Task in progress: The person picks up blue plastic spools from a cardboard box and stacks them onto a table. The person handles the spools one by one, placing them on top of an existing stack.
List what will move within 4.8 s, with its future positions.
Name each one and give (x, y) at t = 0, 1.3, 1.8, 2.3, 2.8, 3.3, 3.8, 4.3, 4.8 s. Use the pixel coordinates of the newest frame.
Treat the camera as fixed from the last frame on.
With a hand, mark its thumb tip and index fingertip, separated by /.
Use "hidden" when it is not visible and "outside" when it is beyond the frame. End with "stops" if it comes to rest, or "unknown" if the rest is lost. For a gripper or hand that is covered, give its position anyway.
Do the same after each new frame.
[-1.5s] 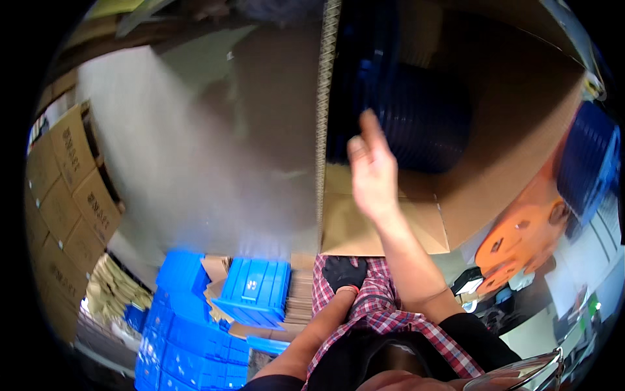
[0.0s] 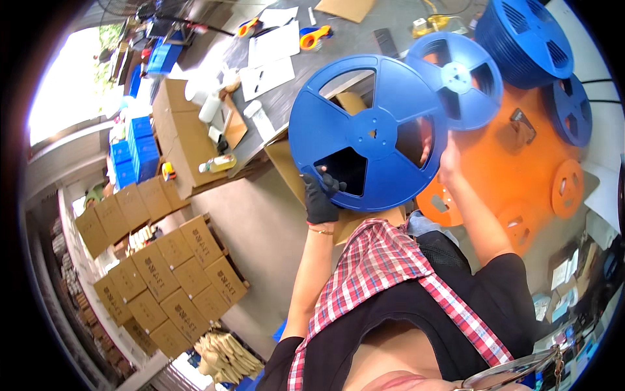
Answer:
stack of blue plastic spools: (369, 133) (358, 163) (340, 187) (345, 180) (355, 167) (339, 202) (335, 180) (346, 185) (343, 208)
blue plastic spool: (455, 78) (455, 78) (455, 78) (409, 115) (361, 156) hidden hidden hidden hidden
blue plastic spool: hidden hidden hidden (454, 82) (454, 82) (452, 86) (397, 129) hidden hidden
blue plastic spool: hidden hidden hidden hidden hidden hidden (450, 82) (450, 82) (449, 100)
left hand: (299, 176)/(322, 169) (316, 177)/(336, 180) (304, 197)/(315, 199) (306, 190)/(327, 187) (298, 195)/(328, 190) (298, 209)/(308, 201) (313, 190)/(333, 179) (314, 209)/(320, 202) (309, 230)/(315, 226)
right hand: (450, 130)/(435, 136) (443, 159)/(432, 158) (429, 124)/(439, 110) (475, 144)/(459, 145) (426, 153)/(420, 154) (420, 125)/(427, 117) (451, 154)/(442, 156) (419, 126)/(428, 117) (434, 145)/(434, 140)

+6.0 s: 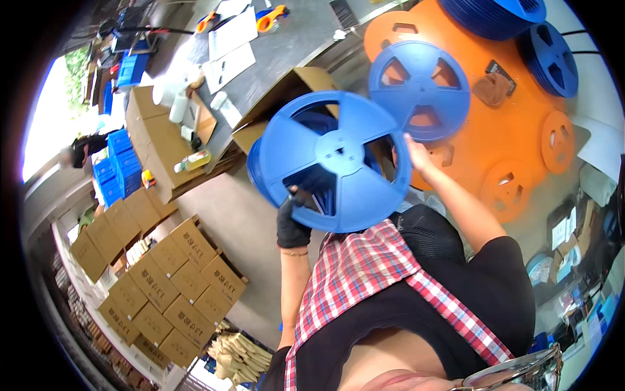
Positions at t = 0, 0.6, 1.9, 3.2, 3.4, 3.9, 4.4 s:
stack of blue plastic spools: (308, 176) (309, 186) (315, 181) (286, 205) (276, 206) (248, 228) (238, 246)
blue plastic spool: (420, 90) (420, 90) (398, 95) (420, 90) (419, 78) (425, 64) (366, 64)
left hand: (285, 201)/(297, 189) (278, 215)/(277, 199) (285, 213)/(289, 192) (255, 274)/(257, 261) (249, 285)/(250, 272) (238, 316)/(234, 304) (238, 323)/(235, 312)
right hand: (405, 140)/(399, 143) (425, 140)/(422, 133) (457, 123)/(446, 123) (423, 131)/(425, 120) (431, 110)/(434, 102) (476, 82)/(459, 83) (437, 84)/(426, 88)

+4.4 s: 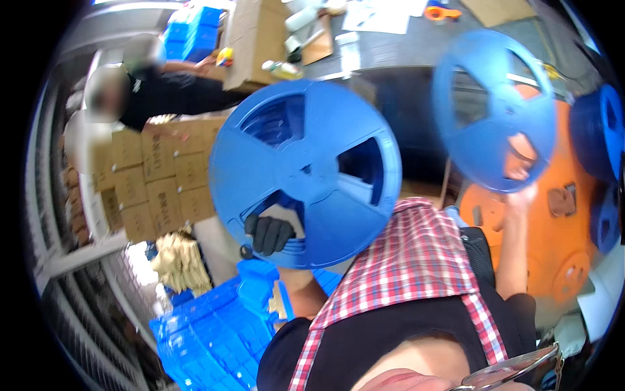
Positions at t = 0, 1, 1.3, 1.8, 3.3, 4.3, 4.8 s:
stack of blue plastic spools: (306, 173) (339, 199) (341, 199) (341, 196) (341, 205) stops
blue plastic spool: (495, 110) (385, 139) (389, 132) (402, 129) (397, 116) (397, 122) (398, 123)
left hand: (247, 248)/(251, 234) (296, 215)/(308, 204) (299, 211)/(311, 210) (299, 211)/(312, 202) stops
right hand: (534, 171)/(526, 167) (479, 152)/(466, 160) (482, 148)/(468, 157) (487, 152)/(475, 158) (428, 215)/(421, 198) (427, 219)/(421, 204) (424, 222)/(422, 203)

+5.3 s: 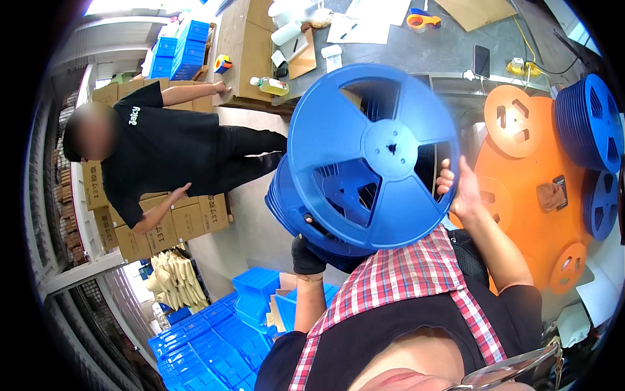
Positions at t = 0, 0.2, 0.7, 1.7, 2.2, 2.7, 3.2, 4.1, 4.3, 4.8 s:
stack of blue plastic spools: (327, 210) (353, 189) (350, 189) (373, 202) (375, 229) (375, 220) (406, 195) (387, 196) (382, 197) (424, 201)
blue plastic spool: (377, 154) (364, 180) hidden hidden hidden hidden hidden hidden hidden hidden
small bunch of blue spools: hidden hidden hidden (433, 183) (435, 136) (440, 151) hidden hidden hidden hidden
small bunch of blue spools: hidden hidden hidden hidden hidden hidden hidden hidden (435, 135) (424, 119)
left hand: (291, 237)/(310, 219) (301, 233)/(320, 215) (351, 221)/(354, 202) (375, 247)/(383, 236) (377, 284)/(381, 272) (383, 274)/(386, 260) (420, 253)/(427, 239) (395, 238)/(394, 230) (393, 237)/(392, 229) (426, 255)/(427, 240)
right hand: (462, 155)/(445, 165) (435, 164)/(421, 174) (376, 201)/(380, 190) (420, 189)/(418, 187) (425, 133)/(418, 141) (426, 152)/(420, 159) unknown

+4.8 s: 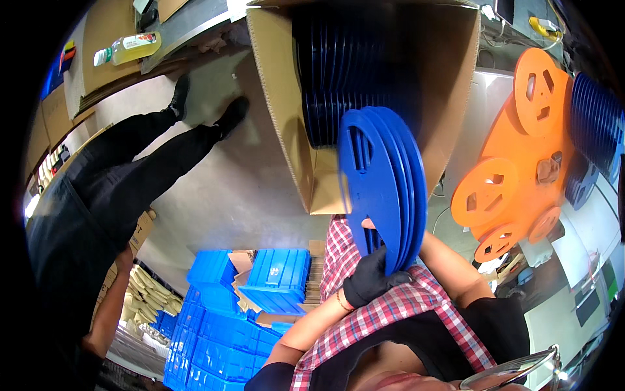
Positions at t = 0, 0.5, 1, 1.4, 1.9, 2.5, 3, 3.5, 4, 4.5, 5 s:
stack of blue plastic spools: (383, 188) (432, 107) (397, 82) (389, 73) hidden hidden hidden hidden hidden hidden hidden
short stack of blue spools: (605, 122) (605, 122) (605, 122) (605, 122) (605, 122) (605, 122) (608, 140) (600, 155) (518, 114) (532, 129) (532, 129)
blue plastic spool: hidden hidden hidden hidden hidden hidden hidden hidden hidden (499, 97) (411, 116)
left hand: (404, 277)/(398, 248) (384, 264)/(378, 243) (374, 260)/(368, 242) (324, 248)/(326, 226) unknown
right hand: (366, 227)/(358, 214) (408, 122)/(403, 108) (405, 85)/(386, 87) (393, 145)/(392, 142) (448, 139)/(450, 132) (587, 94)/(598, 107) (576, 93)/(575, 99) (541, 168)/(546, 160) (470, 147)/(469, 138) (465, 150)/(474, 133) (501, 171)/(491, 165)

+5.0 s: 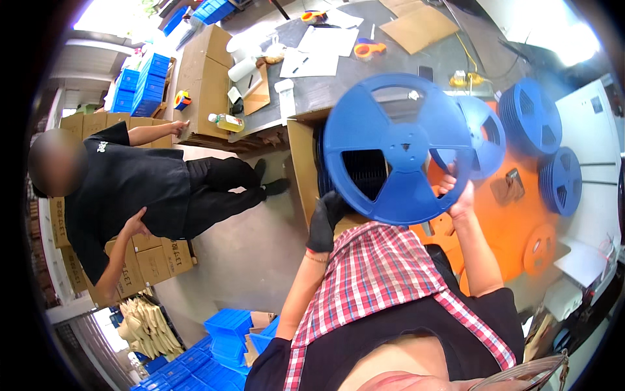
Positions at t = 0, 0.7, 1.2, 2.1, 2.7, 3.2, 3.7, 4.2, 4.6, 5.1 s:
blue plastic spool: (398, 149) (357, 166) (330, 191) (367, 165) (343, 200) (345, 204) (317, 191) (308, 185) (303, 184) (299, 213)
blue plastic spool: hidden (471, 137) (465, 142) (380, 165) hidden hidden hidden hidden hidden hidden
blue plastic spool: hidden hidden hidden hidden (469, 136) (460, 143) (388, 163) (360, 171) (358, 169) (377, 172)
left hand: (318, 200)/(334, 193) (278, 196)/(306, 193) (289, 194)/(304, 197) (300, 188)/(327, 187) (297, 200)/(310, 205) (293, 205)/(308, 208) (287, 197)/(306, 192) (289, 217)/(298, 213) (281, 223)/(294, 214) (266, 220)/(279, 212)
right hand: (460, 168)/(449, 165) (453, 171)/(466, 163) (450, 182)/(455, 172) (442, 181)/(432, 182) (440, 171)/(455, 163) (433, 185)/(440, 176) (409, 236)/(405, 221) (407, 239)/(399, 230) (406, 237)/(400, 228) (440, 187)/(433, 191)

